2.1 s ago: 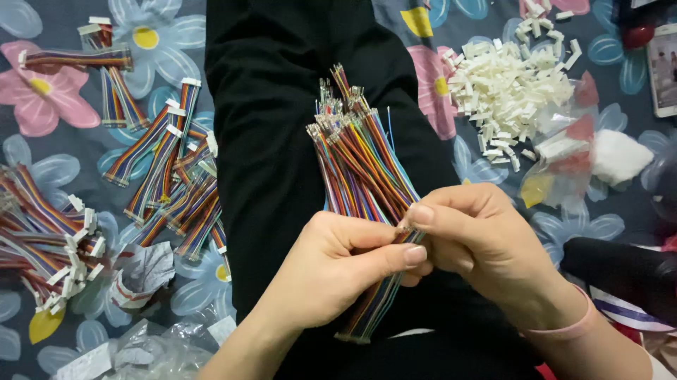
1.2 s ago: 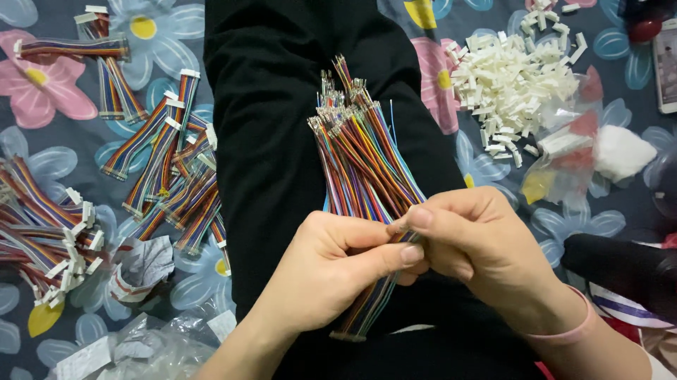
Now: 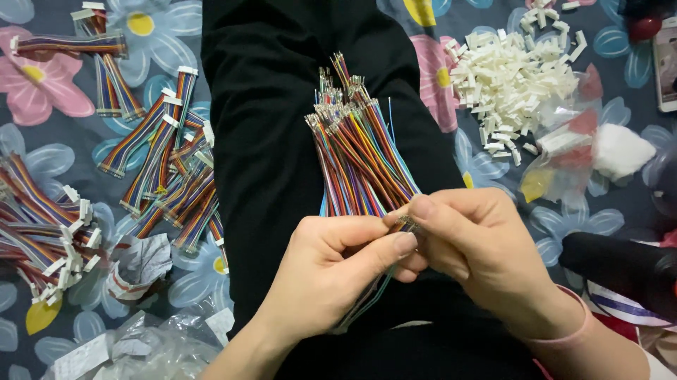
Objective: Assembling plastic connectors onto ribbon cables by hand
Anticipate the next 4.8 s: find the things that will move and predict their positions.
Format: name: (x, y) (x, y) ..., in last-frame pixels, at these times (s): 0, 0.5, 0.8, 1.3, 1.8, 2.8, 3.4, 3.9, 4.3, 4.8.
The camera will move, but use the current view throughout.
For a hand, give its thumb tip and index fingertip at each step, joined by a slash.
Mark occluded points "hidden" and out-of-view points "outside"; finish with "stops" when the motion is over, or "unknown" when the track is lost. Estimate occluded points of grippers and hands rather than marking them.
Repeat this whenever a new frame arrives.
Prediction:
rainbow ribbon cable: (370, 287) (371, 288) (364, 280) (353, 270) (344, 295) (341, 308) (324, 293) (314, 297) stops
white plastic connector: hidden hidden hidden (429, 195) (411, 233) (400, 249) (401, 250) (396, 252) (394, 250) (387, 240)
handful of white plastic connectors: hidden hidden hidden (452, 239) (449, 260) (444, 268) (442, 250) (437, 240) stops
left hand: (412, 243)/(422, 257) (408, 247)/(421, 259) (400, 239)/(407, 255) (383, 234)/(394, 246) (393, 269)/(404, 278) (401, 288)/(414, 293) (389, 269)/(389, 286) (387, 274)/(378, 288) (384, 269)/(377, 282) (387, 262)/(377, 278)
right hand: (417, 200)/(384, 228) (425, 203)/(459, 275) (424, 196)/(452, 274) (428, 209)/(393, 189) (421, 223)/(383, 227) (404, 251)/(390, 247) (411, 251)/(390, 234) (398, 251)/(381, 239) (397, 251)/(385, 237) (391, 247)/(382, 234)

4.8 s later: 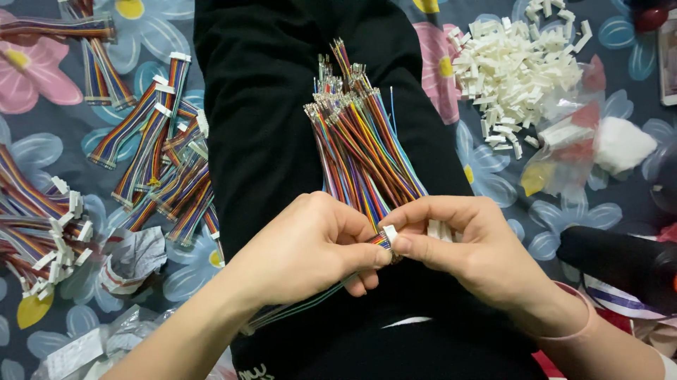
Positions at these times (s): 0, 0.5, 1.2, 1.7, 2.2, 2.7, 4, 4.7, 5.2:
rainbow ribbon cable: (317, 293) (370, 247) (359, 229) (217, 178) (185, 236) stops
rainbow ribbon cable: hidden hidden hidden hidden (395, 158) (395, 134) (361, 270) (363, 285) (362, 284)
white plastic connector: (390, 235) (390, 236) (387, 219) (240, 165) hidden hidden hidden hidden hidden
left hand: (390, 258)/(380, 274) (379, 252)/(362, 286) (377, 238)/(361, 251) (242, 192)/(252, 197) (302, 192)/(314, 180) (424, 211)/(390, 253) (420, 213)/(424, 235) (413, 242)/(422, 244) (414, 238)/(411, 258)
right hand: (394, 242)/(384, 229) (390, 242)/(383, 234) (391, 227)/(380, 210) (453, 169)/(438, 171) (424, 205)/(434, 211) (442, 229)/(426, 231) (445, 189)/(403, 197) (421, 202)/(400, 221) (416, 201)/(400, 218)

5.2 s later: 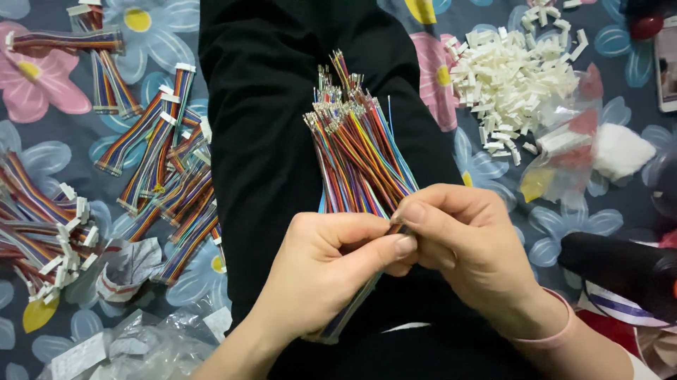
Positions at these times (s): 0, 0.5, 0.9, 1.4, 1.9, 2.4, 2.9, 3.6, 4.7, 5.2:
rainbow ribbon cable: (360, 290) (357, 276) (335, 303) (335, 301) (321, 306) (316, 296) (312, 296) (314, 289) (310, 294) (307, 291)
white plastic connector: hidden (419, 204) (412, 222) (393, 246) (403, 244) (404, 248) (399, 248) (400, 253) (398, 258) (390, 252)
handful of white plastic connectors: hidden (441, 239) (446, 260) (441, 244) (444, 234) (439, 235) (436, 238) (442, 238) (441, 242) (437, 242)
left hand: (411, 245)/(408, 264) (392, 231)/(408, 240) (396, 273)/(408, 281) (396, 279)/(404, 290) (393, 286)/(388, 300) (390, 276)/(381, 292) (386, 276)/(377, 293) (387, 273)/(383, 288) (390, 275)/(379, 291) (383, 269)/(373, 286)
right hand: (412, 209)/(397, 225) (435, 208)/(390, 178) (407, 230)/(379, 197) (397, 247)/(390, 246) (413, 250)/(389, 230) (413, 254)/(400, 242) (412, 256)/(398, 245) (409, 254)/(396, 243) (406, 256)/(399, 246) (398, 253)/(391, 242)

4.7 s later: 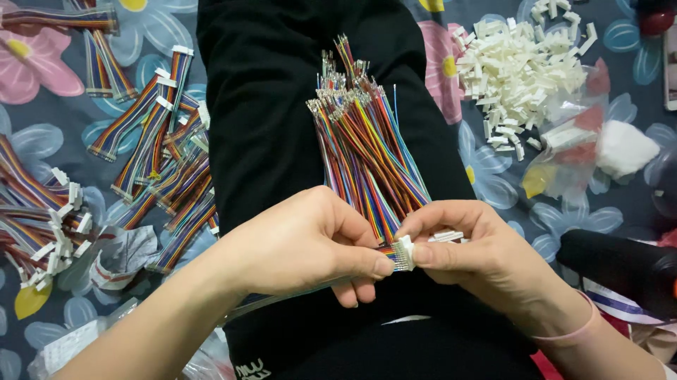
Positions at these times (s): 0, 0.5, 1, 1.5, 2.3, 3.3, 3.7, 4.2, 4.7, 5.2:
rainbow ribbon cable: (313, 287) (310, 283) (374, 242) (374, 248) (368, 229) (184, 246) stops
rainbow ribbon cable: hidden hidden hidden hidden hidden (416, 147) (379, 151) (362, 201) (366, 285) (363, 288)
white plastic connector: (405, 251) (397, 246) (389, 235) (387, 243) (393, 220) (196, 199) stops
handful of white plastic connectors: (446, 236) (442, 236) (435, 241) (435, 247) (437, 230) (476, 248) (463, 254) (452, 276) (476, 215) (457, 220)
left hand: (394, 269)/(382, 284) (387, 263)/(376, 279) (386, 254)/(372, 274) (374, 254)/(342, 283) (383, 235)/(362, 251) (440, 257)/(459, 225) (420, 231)/(436, 223) (354, 151)/(377, 149) (424, 240)/(408, 269) (418, 243)/(414, 265)
right hand: (410, 250)/(402, 239) (402, 246)/(394, 235) (390, 242)/(386, 236) (387, 249)/(386, 244) (394, 229)/(389, 215) (433, 259)/(437, 280) (414, 251)/(424, 266) (405, 280)/(403, 289) (413, 204)/(399, 220) (413, 205)/(390, 220)

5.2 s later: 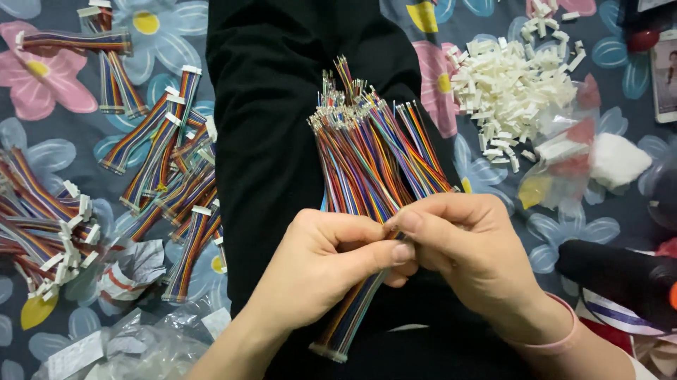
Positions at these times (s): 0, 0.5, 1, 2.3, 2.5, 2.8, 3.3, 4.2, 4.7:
rainbow ribbon cable: (360, 296) (329, 276) (331, 305) (316, 301) (316, 300) (311, 300) (371, 269) (370, 263) (358, 248)
white plastic connector: hidden (400, 210) (390, 255) (402, 267) (400, 267) (396, 267) (388, 261) (380, 261) (385, 239)
handful of white plastic connectors: (448, 231) (433, 235) (423, 245) hidden hidden (436, 252) (438, 253) (429, 260) (431, 245)
left hand: (411, 252)/(407, 273) (366, 233)/(384, 234) (392, 285)/(404, 287) (383, 286)/(376, 303) (385, 285)/(378, 301) (382, 284)/(377, 301) (383, 281)/(362, 305) (378, 272)/(352, 303) (372, 253)/(342, 276)
right hand: (406, 217)/(385, 230) (419, 214)/(383, 188) (397, 262)/(389, 241) (412, 275)/(388, 261) (410, 269)/(389, 260) (404, 268)/(388, 263) (394, 265)/(388, 259) (385, 266)/(381, 264) (390, 249)/(385, 237)

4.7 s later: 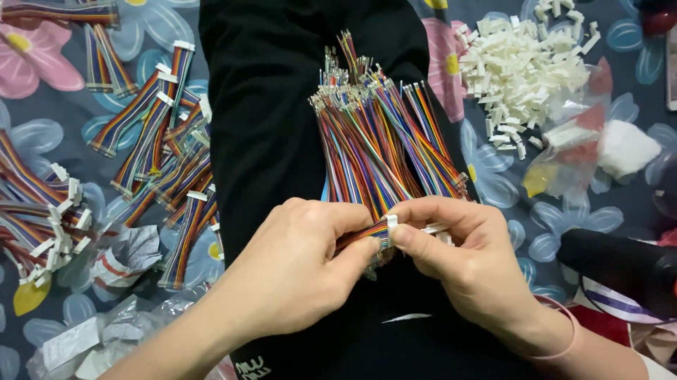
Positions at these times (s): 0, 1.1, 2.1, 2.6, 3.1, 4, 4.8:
rainbow ribbon cable: (362, 234) (181, 199) stops
rainbow ribbon cable: hidden hidden (421, 145) (414, 131) (370, 197) (367, 277) (366, 276)
white plastic connector: (391, 226) (209, 151) stops
handful of white plastic connectors: (437, 232) hidden hidden (471, 235) hidden hidden hidden
left hand: (375, 240)/(344, 264) (470, 245)/(458, 170) (436, 188)/(411, 203) (444, 201)/(455, 190) (382, 127)/(404, 131) (422, 234)/(425, 240) (423, 224)/(426, 237)
right hand: (394, 235)/(388, 224) (470, 181)/(472, 178) (448, 227)/(430, 250) (418, 228)/(437, 261) (423, 248)/(404, 252) (433, 195)/(414, 208) (437, 184)/(414, 197)

